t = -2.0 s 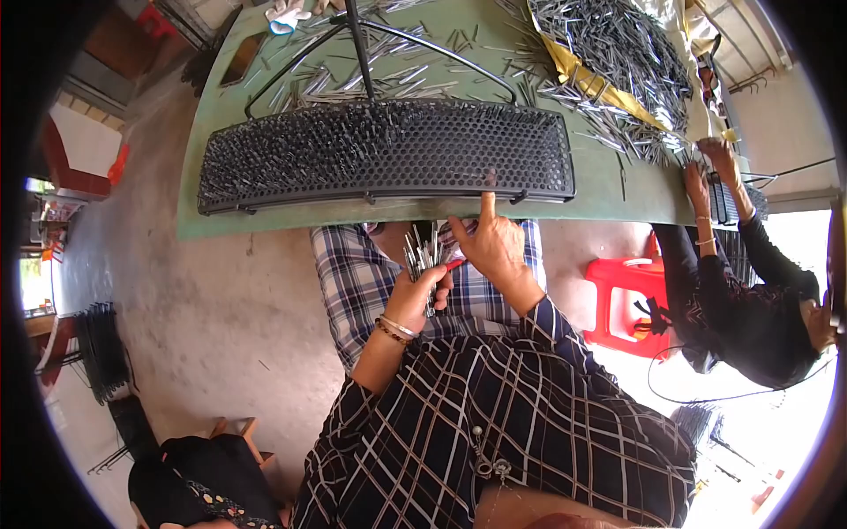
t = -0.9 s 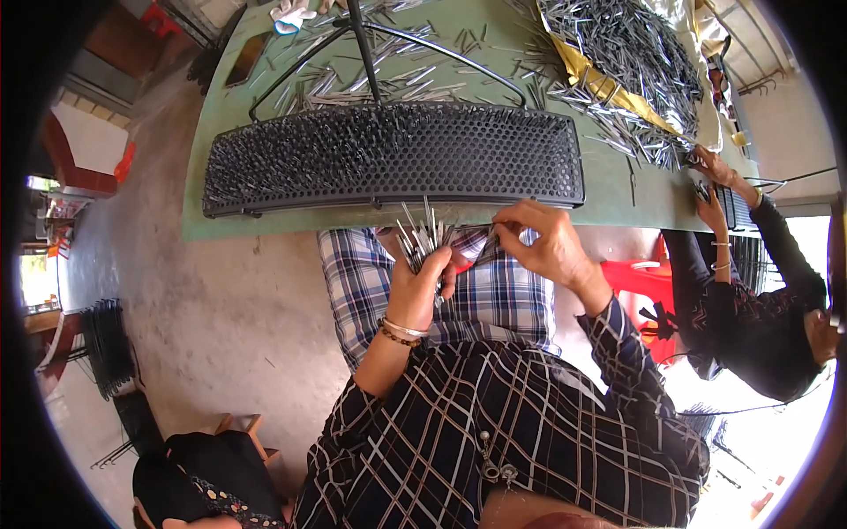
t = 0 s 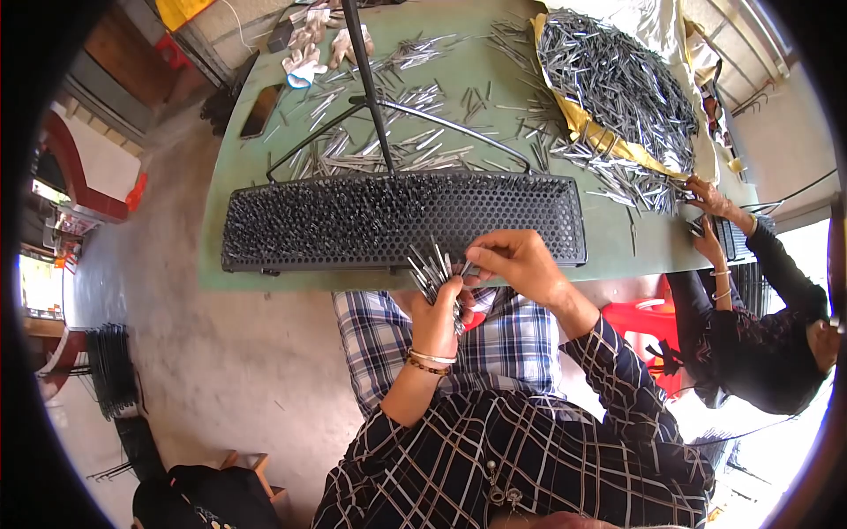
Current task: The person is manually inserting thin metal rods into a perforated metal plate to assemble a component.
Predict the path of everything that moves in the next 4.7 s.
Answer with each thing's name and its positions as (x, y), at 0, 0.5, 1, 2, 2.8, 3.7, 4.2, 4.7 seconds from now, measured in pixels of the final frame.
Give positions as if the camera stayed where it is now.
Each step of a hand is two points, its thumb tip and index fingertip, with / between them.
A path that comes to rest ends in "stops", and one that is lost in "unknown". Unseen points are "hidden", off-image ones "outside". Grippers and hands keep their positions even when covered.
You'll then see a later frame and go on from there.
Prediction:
bundle of thin metal rods: (437, 278) (448, 283) (450, 284) (451, 277) (458, 281) (454, 279) (464, 283) (465, 281)
thin metal rod: hidden hidden hidden hidden hidden (490, 246) (470, 165) hidden
left hand: (455, 279)/(461, 273) (463, 285)/(476, 283) (462, 281)/(472, 285) (467, 276)/(477, 279) (473, 282)/(480, 284) (468, 268)/(475, 265) (479, 281)/(486, 281) (486, 281)/(491, 280)
right hand: (474, 254)/(470, 253) (465, 176)/(468, 167) (457, 181)/(459, 173) (465, 232)/(462, 233) (483, 172)/(480, 160) (507, 220)/(498, 221) (481, 175)/(484, 167) (477, 184)/(480, 178)

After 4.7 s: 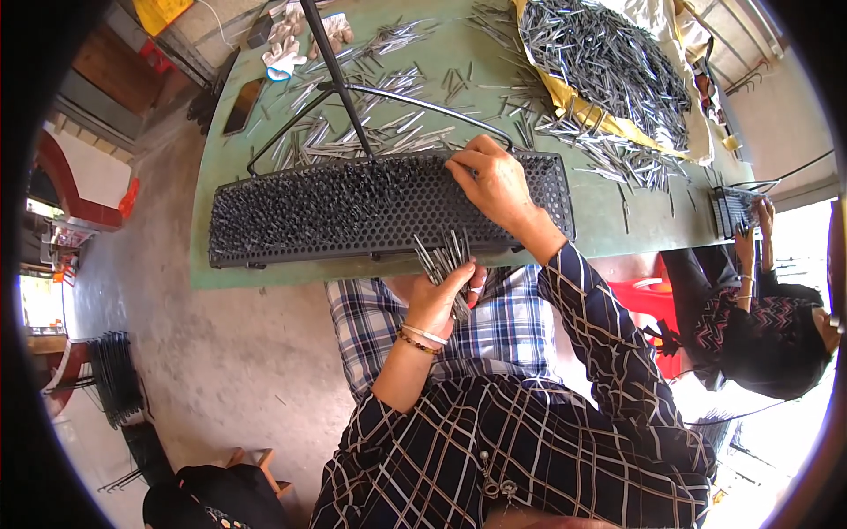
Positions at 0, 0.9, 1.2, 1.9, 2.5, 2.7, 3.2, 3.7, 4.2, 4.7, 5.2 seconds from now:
few thin metal rods: hidden hidden hidden hidden hidden (482, 220) (483, 234) (471, 164) hidden hidden hidden
right hand: (455, 166)/(457, 160) (484, 163)/(488, 143) (463, 159)/(466, 140) (462, 172)/(463, 159) (471, 238)/(474, 240) (483, 203)/(484, 206) (477, 224)/(479, 224) (479, 158)/(479, 145) (483, 160)/(481, 146) (481, 161)/(483, 149) (474, 172)/(469, 156)

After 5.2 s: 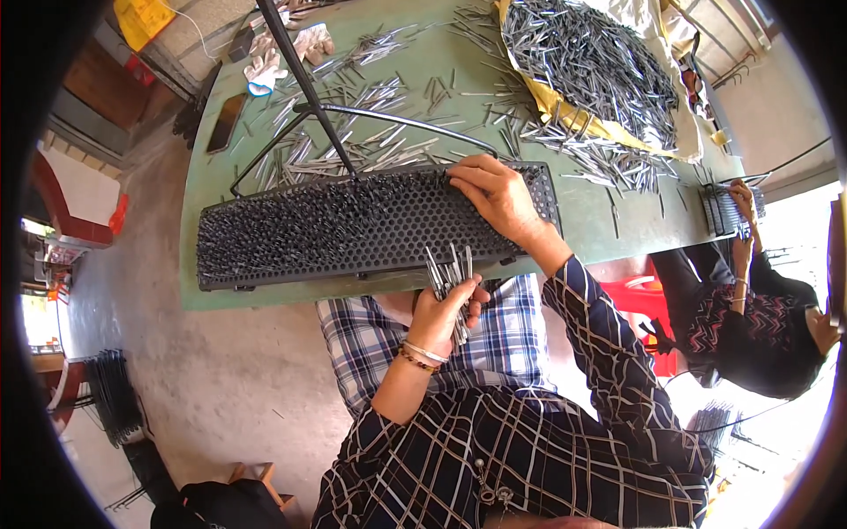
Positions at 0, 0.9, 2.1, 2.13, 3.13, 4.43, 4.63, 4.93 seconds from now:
right hand: (459, 185)/(454, 170) (470, 252)/(470, 250) (482, 177)/(480, 167) (481, 178)/(480, 168) (480, 180)/(480, 162) (475, 176)/(477, 169) stops

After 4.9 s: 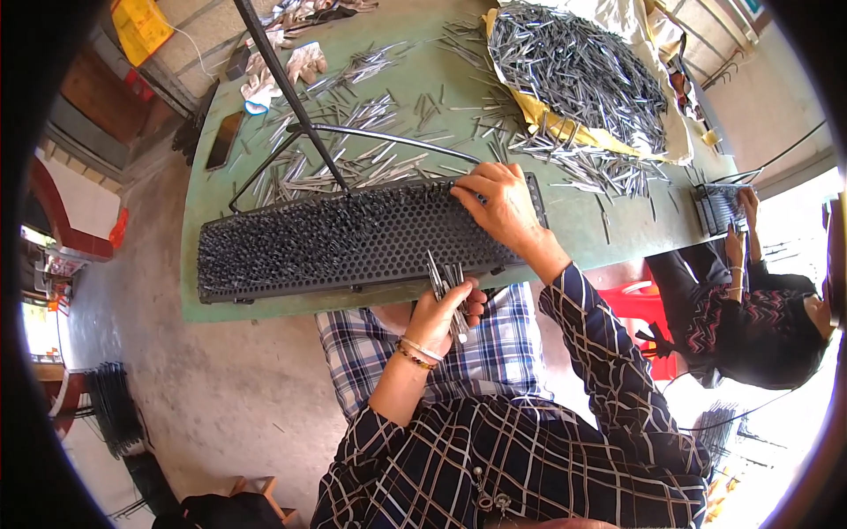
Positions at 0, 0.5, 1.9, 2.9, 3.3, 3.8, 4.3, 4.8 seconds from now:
few thin metal rods: hidden hidden (472, 265) (490, 181) hidden hidden hidden hidden
left hand: (465, 284)/(475, 285) (464, 278)/(477, 277) (468, 278)/(475, 278) (480, 286)/(491, 289) (479, 285)/(491, 289) (480, 284)/(491, 289) (481, 285)/(492, 288) (481, 275)/(494, 273)
right hand: (464, 190)/(467, 182) (487, 202)/(483, 193) (474, 253)/(469, 247) (502, 182)/(498, 170) (498, 186)/(491, 177) (497, 192)/(489, 184) (483, 196)/(477, 181) (491, 229)/(487, 229)

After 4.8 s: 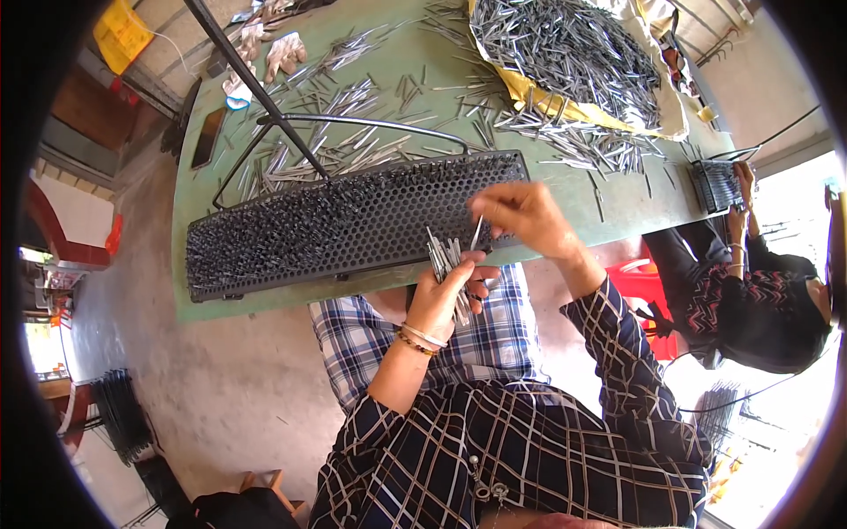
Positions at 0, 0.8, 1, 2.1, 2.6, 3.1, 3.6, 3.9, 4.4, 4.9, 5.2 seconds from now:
left hand: (468, 258)/(482, 255) (471, 263)/(479, 260) (470, 266)/(477, 261) (472, 268)/(480, 264) (474, 268)/(481, 263) (477, 268)/(483, 261) (475, 254)/(482, 246) (477, 256)/(483, 249) (481, 262)/(488, 255) stops
right hand: (477, 209)/(473, 210) (486, 166)/(483, 150) (490, 167)/(489, 152) (496, 170)/(493, 159) (485, 169)/(479, 160) (487, 169)/(487, 159) (479, 231)/(479, 233) (482, 231)/(480, 234) (522, 150)/(518, 143) (514, 151)/(511, 146) (510, 160)/(507, 153)

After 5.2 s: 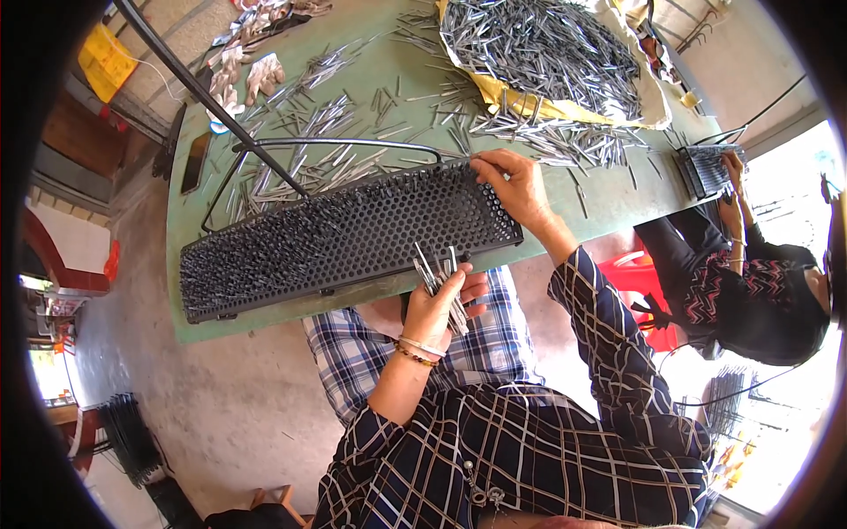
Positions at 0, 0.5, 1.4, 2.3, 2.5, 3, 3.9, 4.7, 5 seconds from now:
bundle of thin metal rods: (441, 279) (440, 281) (428, 281) (400, 292) stops
left hand: (459, 273)/(468, 268) (459, 275)/(468, 269) (441, 274)/(453, 265) (412, 282)/(425, 270) (413, 282)/(426, 270) (413, 283)/(427, 271) (412, 281)/(427, 271) (413, 276)/(429, 268) (407, 280)/(424, 277)
right hand: (479, 167)/(476, 160) (476, 173)/(475, 162) (476, 170)/(477, 162) (370, 191)/(369, 180) (363, 188)/(361, 175) (363, 192)/(359, 182) (363, 203)/(363, 194) (381, 183)/(383, 175) (372, 201)/(368, 190)

